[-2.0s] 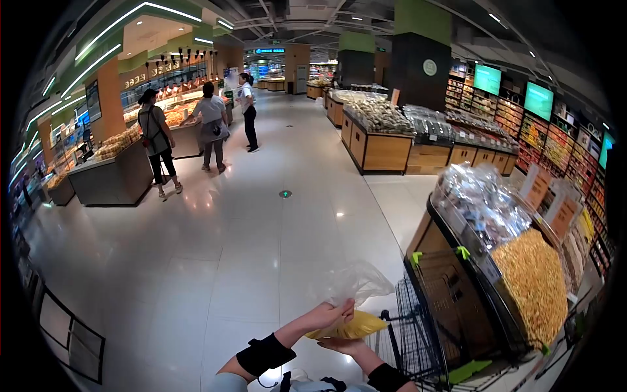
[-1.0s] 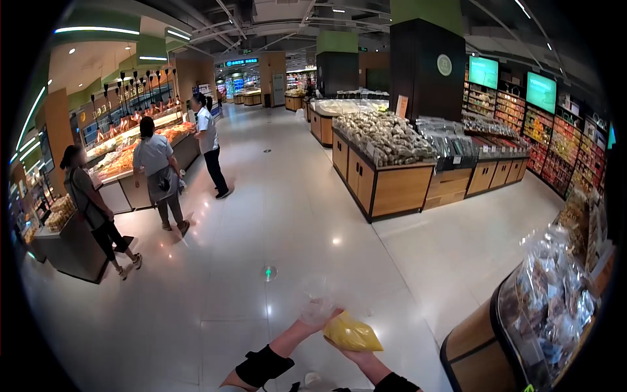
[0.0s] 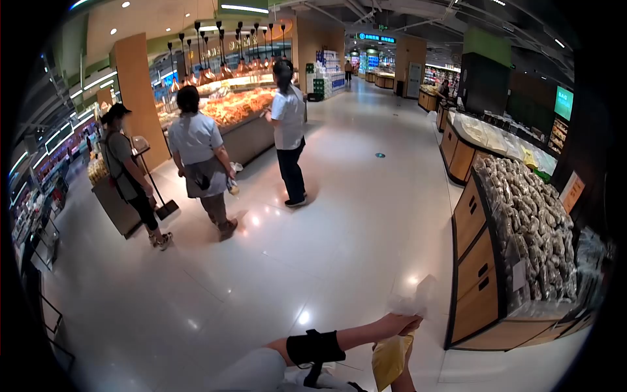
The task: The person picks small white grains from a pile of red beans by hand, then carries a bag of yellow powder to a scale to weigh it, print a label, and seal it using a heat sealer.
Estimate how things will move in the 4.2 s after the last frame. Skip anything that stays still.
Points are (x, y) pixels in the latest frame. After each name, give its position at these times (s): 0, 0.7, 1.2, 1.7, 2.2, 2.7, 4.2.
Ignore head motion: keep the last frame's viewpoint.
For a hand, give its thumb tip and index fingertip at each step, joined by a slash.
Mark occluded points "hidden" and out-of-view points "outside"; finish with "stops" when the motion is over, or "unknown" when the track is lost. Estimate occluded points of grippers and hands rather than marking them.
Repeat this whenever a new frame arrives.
clear plastic bag of yellow powder: (391, 355) (440, 198) (433, 147) (426, 124) (419, 115) (420, 109) (430, 102)
left hand: (420, 310)/(410, 322) (445, 161)/(440, 167) (435, 121)/(432, 124) (426, 104)/(424, 107) (424, 107)/(422, 107) (419, 103)/(418, 104) (432, 97)/(432, 98)
right hand: (421, 335)/(396, 325) (452, 194)/(438, 186) (444, 146)/(433, 142) (435, 127)/(430, 124) (428, 120)/(425, 121) (439, 115)/(437, 116) (432, 100)/(430, 102)

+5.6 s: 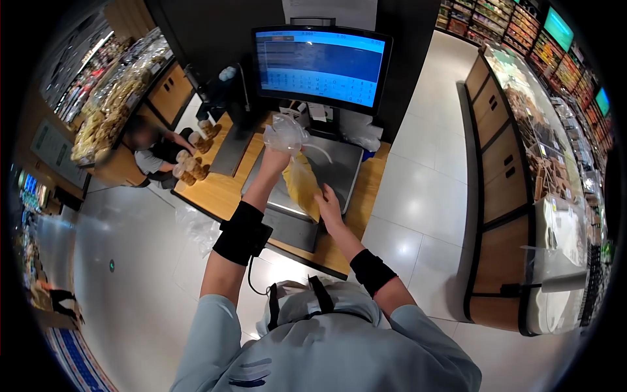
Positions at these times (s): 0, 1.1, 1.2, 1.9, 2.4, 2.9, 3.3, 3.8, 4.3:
white printed price label: hidden hidden hidden hidden hidden hidden (336, 230) (261, 181) (209, 172)
left hand: (296, 141)/(300, 144) (235, 128)/(237, 120) (229, 96)/(232, 89) (248, 83)/(252, 79) (224, 182)/(229, 183) (234, 197)/(240, 198) (240, 200)/(247, 200) (240, 210)/(246, 209) (228, 228)/(232, 226)
right hand: (316, 191)/(324, 183) (369, 256)/(372, 252) (367, 258)/(370, 253) (358, 251)/(359, 248) (336, 232)/(342, 226) (333, 227)/(335, 228) (343, 234)/(343, 235) (273, 193)/(270, 186) (218, 205)/(207, 180)

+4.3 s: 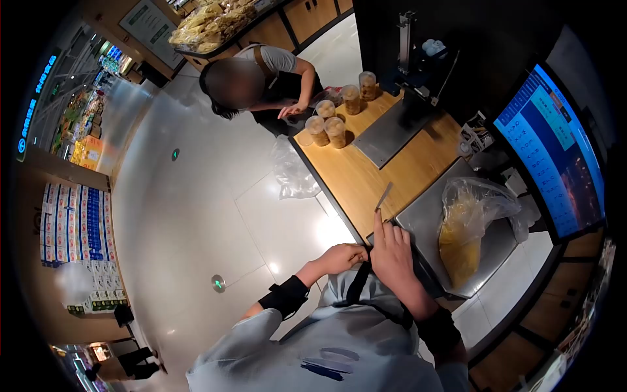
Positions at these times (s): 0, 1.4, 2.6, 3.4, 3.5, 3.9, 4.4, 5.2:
clear plastic bag of yellow powder: (464, 231) (464, 231) (410, 141) (388, 123) (381, 125) (377, 122) (381, 135) (382, 119)
white printed price label: (384, 195) hidden hidden hidden hidden hidden (379, 135) hidden
metal sealer lever with black ball knob: (446, 73) (446, 73) (446, 73) (446, 73) (446, 73) (446, 73) (446, 73) (404, 131)
left hand: (358, 256)/(363, 255) (450, 282)/(472, 267) (418, 146)/(427, 142) (382, 73)/(387, 68) (378, 69)/(381, 68) (369, 83)/(373, 82) (374, 82)/(375, 85) (382, 72)/(383, 70)
right hand: (373, 245)/(378, 210) (485, 274)/(490, 266) (392, 134)/(409, 126) (393, 97)/(397, 95) (386, 99)/(396, 95) (380, 108)/(392, 105) (439, 71)/(433, 78) (368, 144)/(375, 145)

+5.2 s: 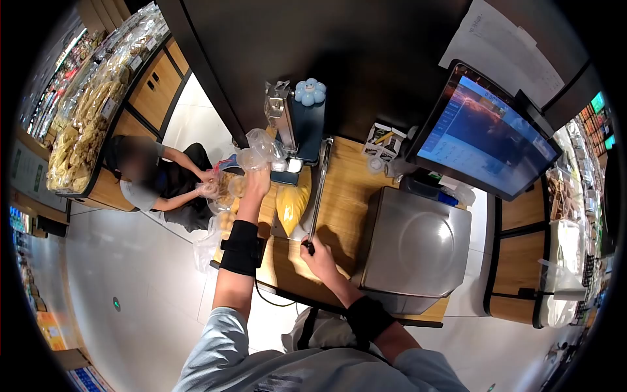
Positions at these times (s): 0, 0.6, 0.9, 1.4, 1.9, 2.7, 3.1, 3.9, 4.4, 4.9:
clear plastic bag of yellow powder: (291, 198) (296, 197) (287, 204) (306, 181) (333, 217) (510, 358) (528, 372) (539, 383) hidden hidden
white printed price label: hidden hidden hidden (325, 172) hidden hidden (524, 383) (541, 381) hidden hidden
metal sealer lever with black ball knob: (318, 196) (313, 194) (320, 129) (310, 99) (310, 99) (310, 99) hidden hidden hidden hidden
left hand: (267, 154)/(266, 146) (268, 151)/(265, 147) (273, 143)/(271, 142) (277, 165)/(282, 161) (294, 174)/(303, 176) (512, 381)/(508, 382) (537, 372)/(536, 370) unknown
right hand: (299, 243)/(305, 237) (300, 244)/(309, 237) (307, 167)/(311, 176) (319, 188)/(321, 176) (325, 217)/(329, 210) (496, 378)/(502, 370) (526, 373)/(529, 368) (533, 391)/(538, 382) unknown

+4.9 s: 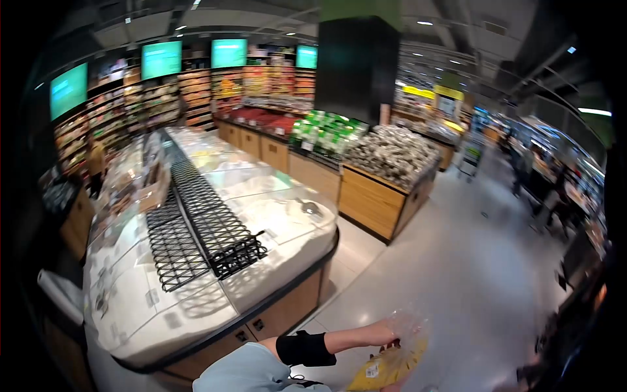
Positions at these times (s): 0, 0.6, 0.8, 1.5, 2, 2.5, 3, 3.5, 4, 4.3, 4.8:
clear plastic bag of yellow powder: (390, 363) (405, 245) (423, 226) (466, 200) (479, 186) (479, 169) (481, 153) (484, 146) (488, 141) stops
white printed price label: (372, 369) (398, 257) (417, 236) hidden hidden (477, 170) (478, 154) (480, 144) (488, 144) (492, 144) (494, 145)
left hand: (411, 332)/(414, 323) (404, 220)/(405, 220) (423, 209)/(424, 213) (466, 181)/(464, 184) (478, 183)/(478, 186) (475, 156)/(475, 159) (478, 143)/(478, 143) (482, 135)/(482, 136) (487, 134)/(487, 134) stops
right hand: (414, 355)/(404, 340) (411, 236)/(400, 234) (424, 227)/(417, 226) (468, 207)/(463, 205) unknown

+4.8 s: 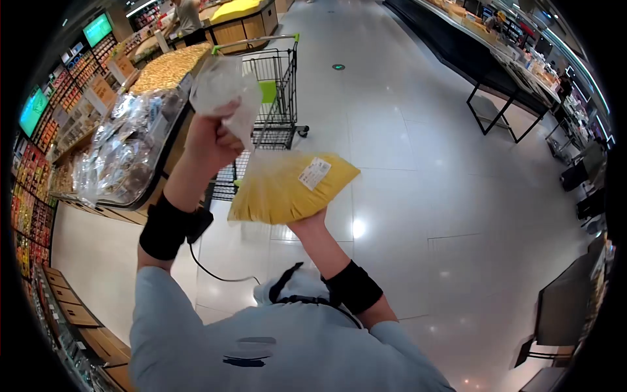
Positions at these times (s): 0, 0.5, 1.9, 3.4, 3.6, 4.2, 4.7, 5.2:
clear plastic bag of yellow powder: (284, 184) (356, 50) (261, 10) outside outside outside outside hidden
white printed price label: (315, 173) (369, 47) hidden hidden hidden hidden hidden hidden
left hand: (226, 95)/(220, 114) (329, 9)/(328, 13) outside outside outside outside outside outside
right hand: (325, 174)/(299, 156) (375, 51)/(361, 42) (260, 4)/(256, 8) (253, 6)/(252, 7) (251, 1)/(247, 2) outside/(240, 0) (284, 7)/(281, 8) outside

